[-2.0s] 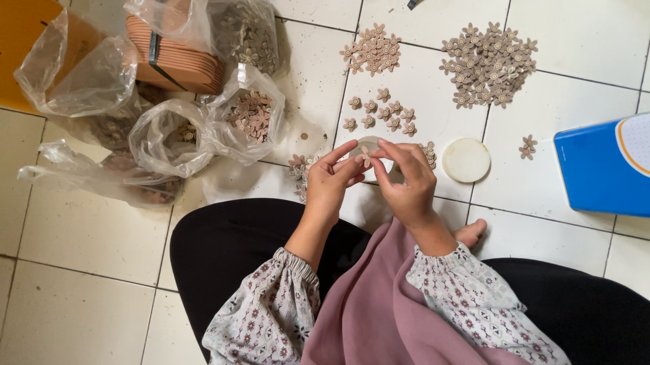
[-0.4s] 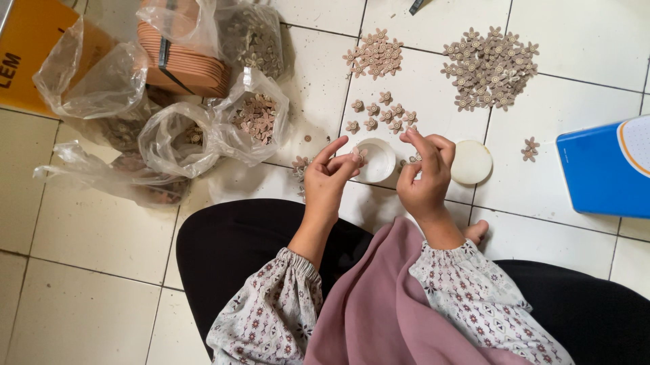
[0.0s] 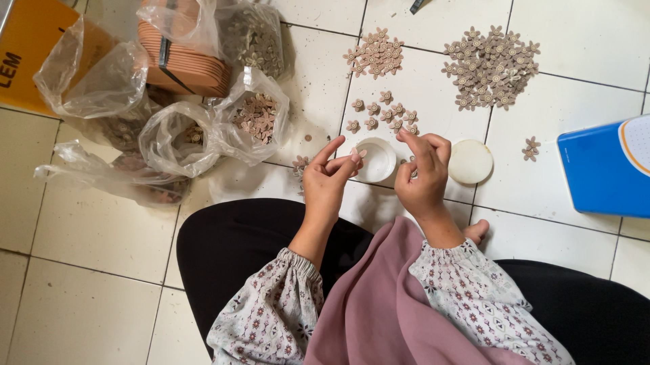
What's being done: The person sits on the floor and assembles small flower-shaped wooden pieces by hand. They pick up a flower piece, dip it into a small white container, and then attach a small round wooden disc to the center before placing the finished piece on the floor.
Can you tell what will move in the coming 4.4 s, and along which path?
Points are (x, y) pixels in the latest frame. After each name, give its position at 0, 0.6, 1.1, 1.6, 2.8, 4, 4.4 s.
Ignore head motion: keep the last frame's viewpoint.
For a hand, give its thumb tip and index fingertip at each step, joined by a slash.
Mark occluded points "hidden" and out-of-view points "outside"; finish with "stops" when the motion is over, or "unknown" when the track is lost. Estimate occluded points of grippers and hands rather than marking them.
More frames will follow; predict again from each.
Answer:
pink wooden flower piece: (360, 155) (361, 158) (369, 167) (368, 164) (368, 166) (366, 90) (366, 90)
small wooden flower center: hidden hidden (373, 166) (370, 164) (369, 166) (366, 90) (366, 90)
left hand: (356, 156)/(342, 139) (360, 160)/(342, 137) (367, 166)/(365, 162) (366, 165)/(364, 160) (365, 167)/(351, 143) (323, 139)/(329, 137) (307, 132)/(309, 132)
right hand: (415, 162)/(403, 131) (414, 163)/(402, 130) (383, 163)/(380, 139) (374, 165)/(376, 141) (374, 165)/(378, 142) (413, 131)/(426, 108) (420, 154)/(428, 133)

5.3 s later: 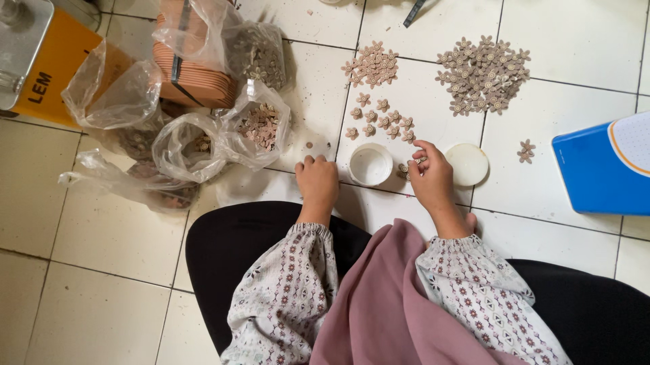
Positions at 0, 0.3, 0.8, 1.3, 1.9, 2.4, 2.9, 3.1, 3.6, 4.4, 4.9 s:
pink wooden flower piece: hidden (333, 169) (336, 173) (342, 164) (348, 158) (363, 159) (365, 163) (365, 163) (366, 159) (362, 156) (358, 155)
left hand: (329, 175)/(330, 173) (341, 171)/(329, 162) (331, 172)/(332, 167) (337, 165)/(341, 159) (337, 160)/(342, 152) (353, 160)/(354, 150) (359, 162)/(357, 148) (359, 163)/(357, 149) (356, 161)/(355, 149) (352, 158)/(351, 147) (349, 157)/(348, 146)
right hand: (411, 162)/(415, 142) (412, 175)/(390, 154) (396, 183)/(369, 168) (397, 182)/(370, 170) (415, 171)/(388, 150) (414, 175)/(394, 150) (393, 184)/(369, 161) (394, 183)/(368, 161) (410, 172)/(393, 147) (403, 183)/(375, 172) (414, 166)/(382, 154)

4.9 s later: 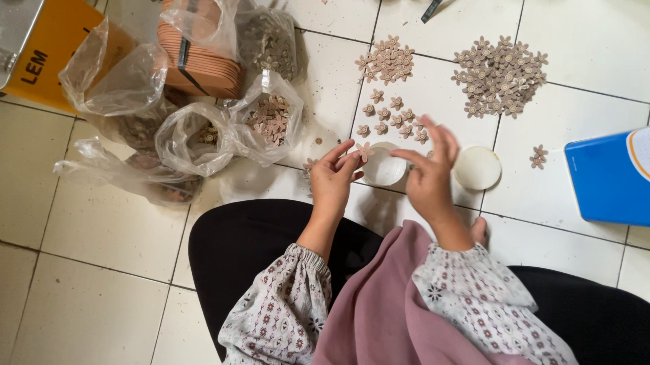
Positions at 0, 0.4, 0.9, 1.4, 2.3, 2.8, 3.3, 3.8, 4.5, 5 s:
left hand: (355, 154)/(353, 142) (361, 156)/(357, 143) (363, 157)/(358, 144) (365, 157)/(360, 144) (367, 158)/(363, 145) (366, 158)/(362, 145) (365, 159)/(361, 145) (365, 158)/(360, 145) (364, 163)/(360, 148) (366, 163)/(363, 148)
right hand: (420, 166)/(389, 152) (421, 173)/(399, 151) (417, 173)/(394, 153) (424, 175)/(401, 152) (405, 180)/(376, 157) (406, 174)/(372, 159) (404, 174)/(371, 161) (440, 167)/(437, 139) (420, 164)/(415, 143) (394, 163)/(405, 136)

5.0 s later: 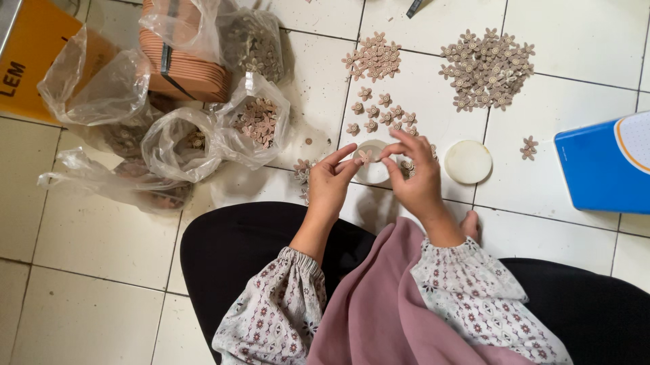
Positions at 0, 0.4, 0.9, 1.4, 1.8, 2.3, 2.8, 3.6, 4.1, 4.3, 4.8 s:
pink wooden flower piece: (366, 157) (367, 161) (371, 164) (368, 162) (363, 160) (365, 159) (367, 164) (370, 165) (388, 152) (406, 109) (397, 93)
small wooden flower center: (380, 157) (373, 159) (375, 161) hidden hidden hidden hidden (374, 165) (389, 152) (407, 109) (397, 93)
left hand: (359, 161)/(356, 146) (362, 163)/(359, 148) (367, 166)/(364, 149) (365, 164)/(357, 146) (361, 163)/(352, 145) (362, 160)/(352, 142) (367, 163)/(354, 142) (369, 165)/(354, 140) (368, 162)/(345, 133) (353, 156)/(345, 139) (320, 147)/(325, 144)
right hand: (386, 160)/(395, 132) (378, 161)/(390, 133) (378, 163)/(393, 132) (407, 155)/(414, 123) (404, 156)/(408, 125) (405, 155)/(405, 127) (397, 158)/(394, 132) (381, 162)/(380, 140) (390, 146)/(394, 127) (414, 99)/(421, 86) (428, 151)/(435, 133)

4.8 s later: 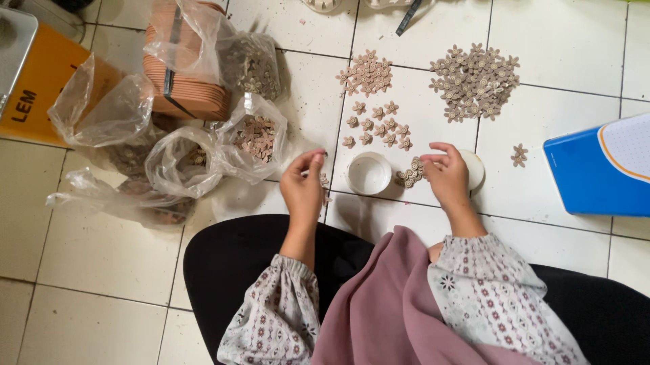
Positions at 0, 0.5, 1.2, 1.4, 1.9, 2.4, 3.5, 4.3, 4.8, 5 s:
pink wooden flower piece: hidden hidden (328, 169) (331, 159) (337, 158) (336, 157) (358, 165) (363, 166) stops
left hand: (318, 159)/(323, 157) (317, 168)/(311, 165) (326, 166)/(323, 171) (327, 161)/(327, 157) (332, 160)/(334, 156) (329, 158)/(332, 154) (350, 166)/(350, 155) (358, 166)/(351, 153) stops
right hand: (424, 160)/(429, 142) (406, 171)/(408, 150) (402, 181)/(380, 162) (393, 187)/(365, 173) (394, 187)/(368, 175) (415, 177)/(382, 161) (413, 178)/(392, 157) (409, 181)/(387, 160) (387, 182)/(367, 164) (396, 186)/(366, 164)

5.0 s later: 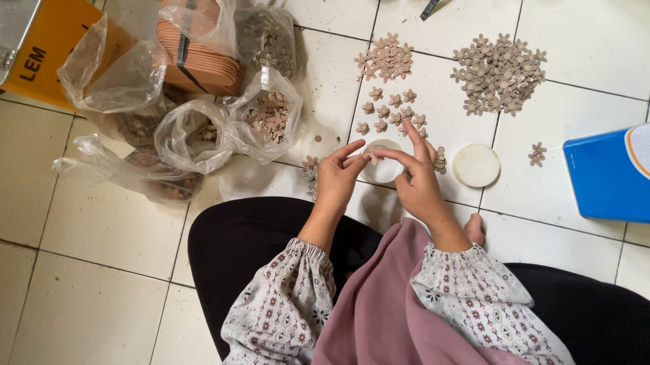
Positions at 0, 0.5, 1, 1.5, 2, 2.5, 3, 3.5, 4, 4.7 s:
right hand: (405, 178)/(376, 154) (410, 173)/(378, 152) (408, 173)/(374, 156) (405, 171)/(372, 157) (403, 176)/(381, 156) (456, 158)/(453, 142) (426, 162)/(421, 144) (432, 156)/(434, 143) (434, 152)/(436, 145) (433, 158)/(442, 147)

